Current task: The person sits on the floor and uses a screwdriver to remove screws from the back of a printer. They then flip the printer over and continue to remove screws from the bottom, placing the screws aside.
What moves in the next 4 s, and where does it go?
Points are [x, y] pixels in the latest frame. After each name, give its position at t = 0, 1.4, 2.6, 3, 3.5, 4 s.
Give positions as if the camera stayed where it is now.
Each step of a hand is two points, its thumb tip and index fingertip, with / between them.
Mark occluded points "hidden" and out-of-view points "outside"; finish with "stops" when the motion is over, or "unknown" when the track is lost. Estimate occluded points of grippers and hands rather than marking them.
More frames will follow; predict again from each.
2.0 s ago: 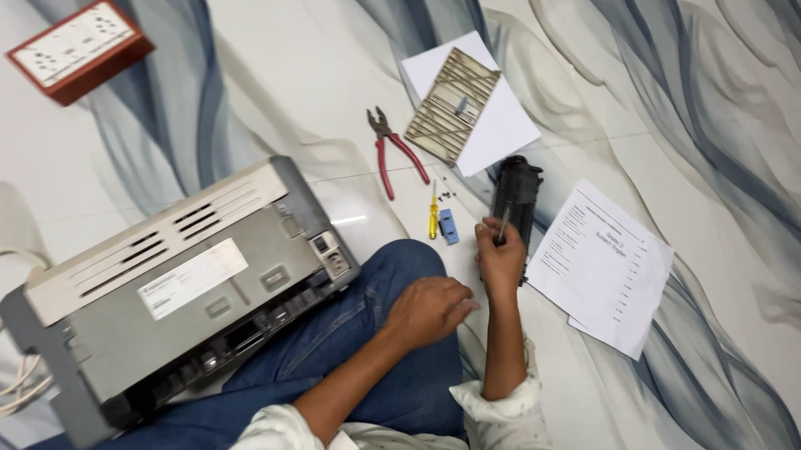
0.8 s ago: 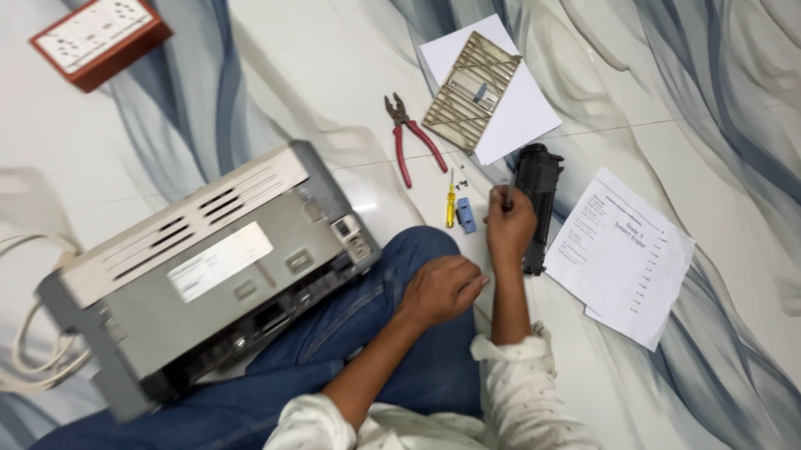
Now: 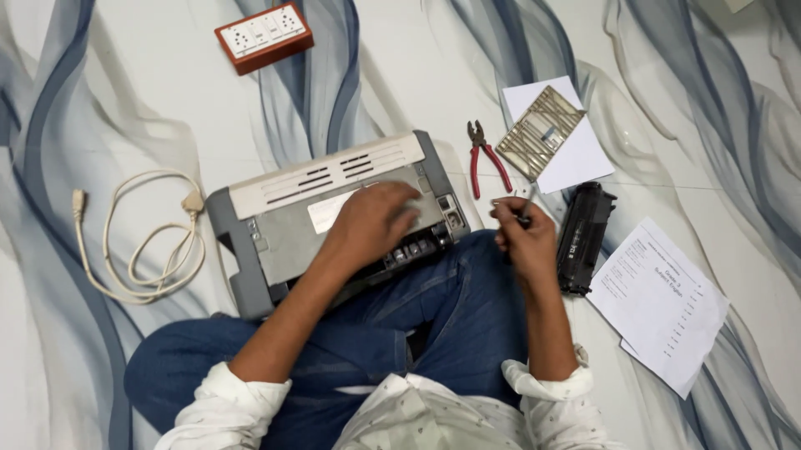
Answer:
black-handled screwdriver: [521, 220] [450, 168] [448, 159] [464, 172] [499, 231] [517, 201]
small metal screw: [493, 202] [421, 166] [423, 169] hidden hidden hidden
left hand: [415, 215]/[415, 194] [412, 202]/[381, 150] [414, 205]/[384, 152] [411, 210]/[375, 151] [436, 201]/[388, 135] [437, 199]/[394, 135]
right hand: [501, 207]/[498, 206] [425, 169]/[425, 158] [425, 166]/[434, 166] [445, 166]/[444, 159] [498, 234]/[494, 225] [527, 192]/[539, 179]

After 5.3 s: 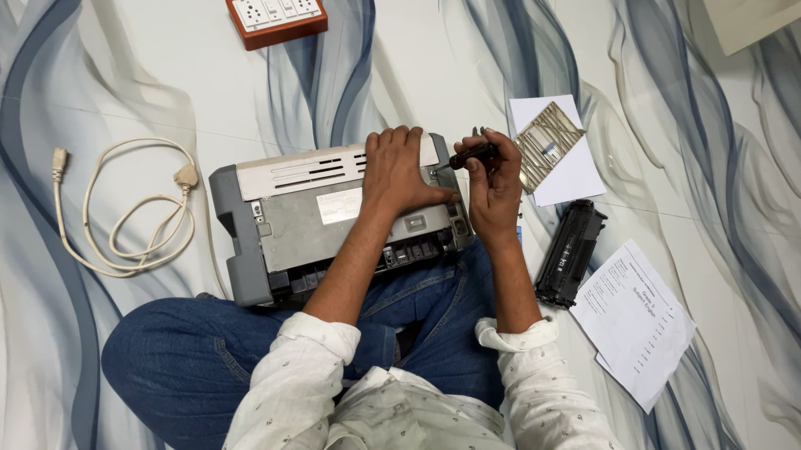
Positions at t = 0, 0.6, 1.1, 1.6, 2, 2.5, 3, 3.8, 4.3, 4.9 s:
black-handled screwdriver: [468, 156] [463, 153] [454, 159] [455, 141] [457, 147] [454, 143] [464, 141] [460, 145] [450, 152] hidden
left hand: [453, 203]/[415, 134] [453, 204]/[414, 133] [453, 203]/[413, 133] [451, 201]/[414, 131] [443, 206]/[416, 130] [437, 209]/[418, 133] [436, 211]/[419, 131] [437, 210]/[417, 132] [441, 210]/[405, 128] [450, 198]/[415, 120]
right hand: [469, 161]/[487, 134] [452, 155]/[471, 125] [455, 147]/[467, 111] [439, 146]/[464, 141] [445, 140]/[456, 110] [439, 141]/[441, 114] [453, 139]/[470, 123] [447, 152]/[467, 144] [464, 149]/[462, 153] [467, 151]/[469, 147]

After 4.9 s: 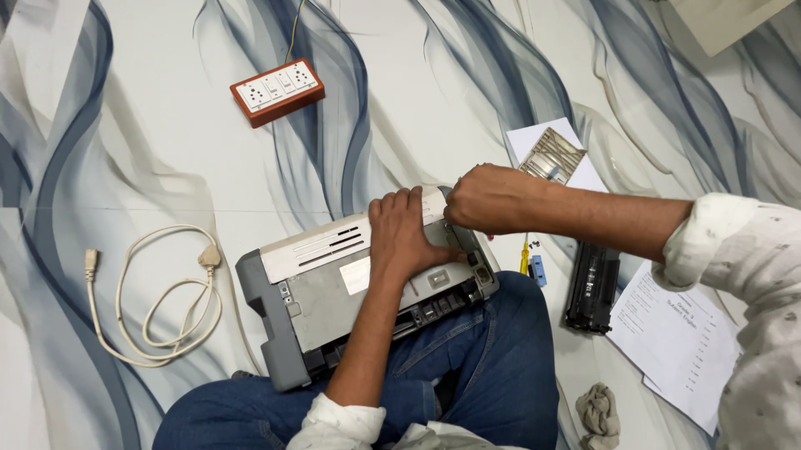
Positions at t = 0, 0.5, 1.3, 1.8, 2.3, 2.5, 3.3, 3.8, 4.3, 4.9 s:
right hand: [469, 217]/[471, 213] [453, 218]/[458, 215] [465, 229]/[469, 220] [468, 225]/[473, 218] [470, 228]/[461, 206] [468, 219]/[470, 217] [461, 215]/[454, 210] [461, 224]/[463, 209] [459, 227]/[469, 217] [458, 219]/[453, 213]

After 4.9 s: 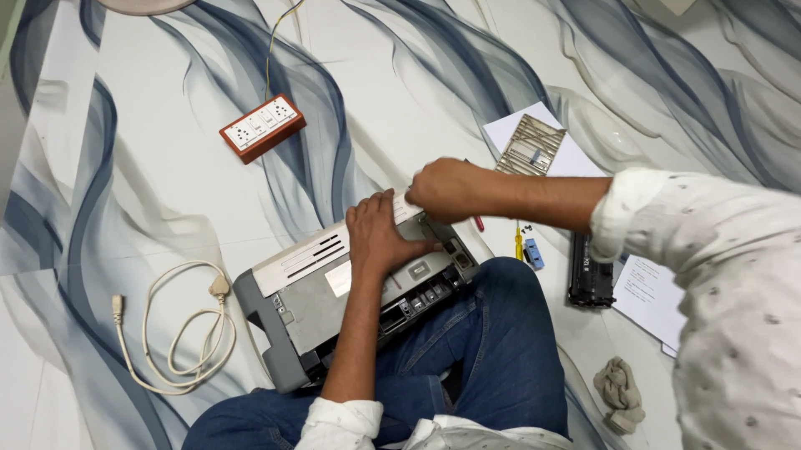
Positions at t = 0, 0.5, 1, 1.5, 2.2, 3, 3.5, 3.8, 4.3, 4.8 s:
right hand: [433, 207]/[429, 201] [430, 204]/[433, 203] [438, 214]/[436, 203] [473, 284]/[478, 253] [471, 280]/[462, 238] [472, 284]/[461, 231] [468, 282]/[461, 238] [469, 281]/[459, 229] [469, 282]/[459, 231] [476, 273]/[479, 234]

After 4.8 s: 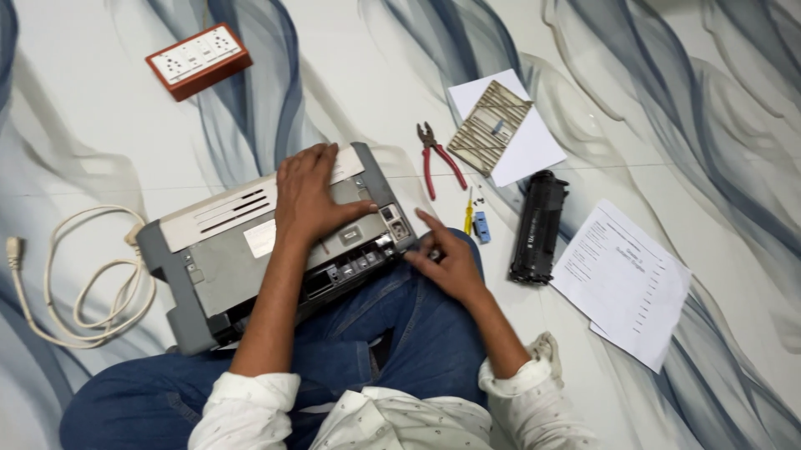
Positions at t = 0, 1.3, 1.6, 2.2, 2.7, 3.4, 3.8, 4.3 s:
black-handled screwdriver: [427, 252] [493, 200] [492, 199] [491, 200] [499, 251] [337, 291] [285, 283] [260, 235]
small metal screw: hidden hidden hidden hidden hidden [303, 302] [260, 276] [239, 253]
left hand: [375, 215]/[332, 149] [458, 290]/[453, 290] [460, 289]/[455, 289] [457, 290]/[454, 289] [463, 293]/[461, 279] [291, 310]/[296, 305] [256, 277]/[267, 271] [210, 247]/[198, 203]
right hand: [411, 255]/[420, 213] [486, 201]/[490, 200] [485, 202]/[493, 195] [487, 203]/[491, 203] [479, 240]/[478, 238] [304, 303]/[312, 298] [263, 279]/[257, 269] [243, 254]/[247, 246]

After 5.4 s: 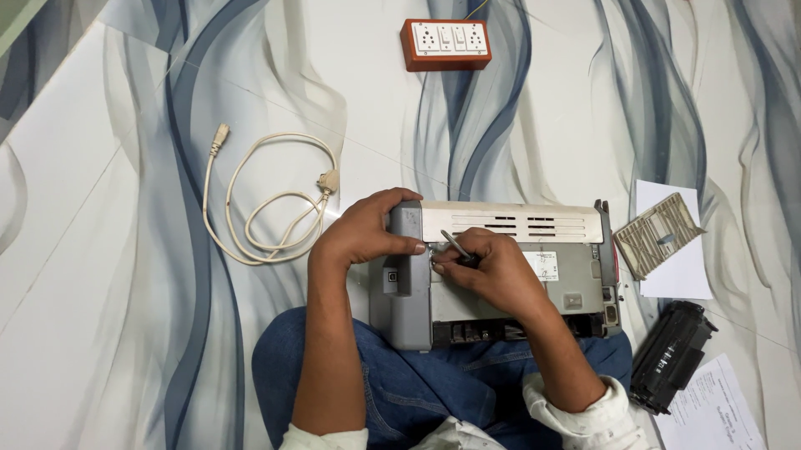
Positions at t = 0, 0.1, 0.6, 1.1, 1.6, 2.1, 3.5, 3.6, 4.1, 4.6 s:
black-handled screwdriver: [464, 252] [462, 253] [454, 246] [455, 241] [453, 238] [520, 265] [478, 282] [478, 282] [476, 279] [469, 276]
right hand: [444, 268]/[441, 260] [442, 268]/[440, 260] [441, 270]/[446, 262] [440, 267]/[447, 257] [435, 266]/[448, 259] [522, 242]/[507, 215] [482, 291]/[506, 274] [482, 291]/[504, 272] [481, 286]/[496, 260] [473, 281]/[486, 253]

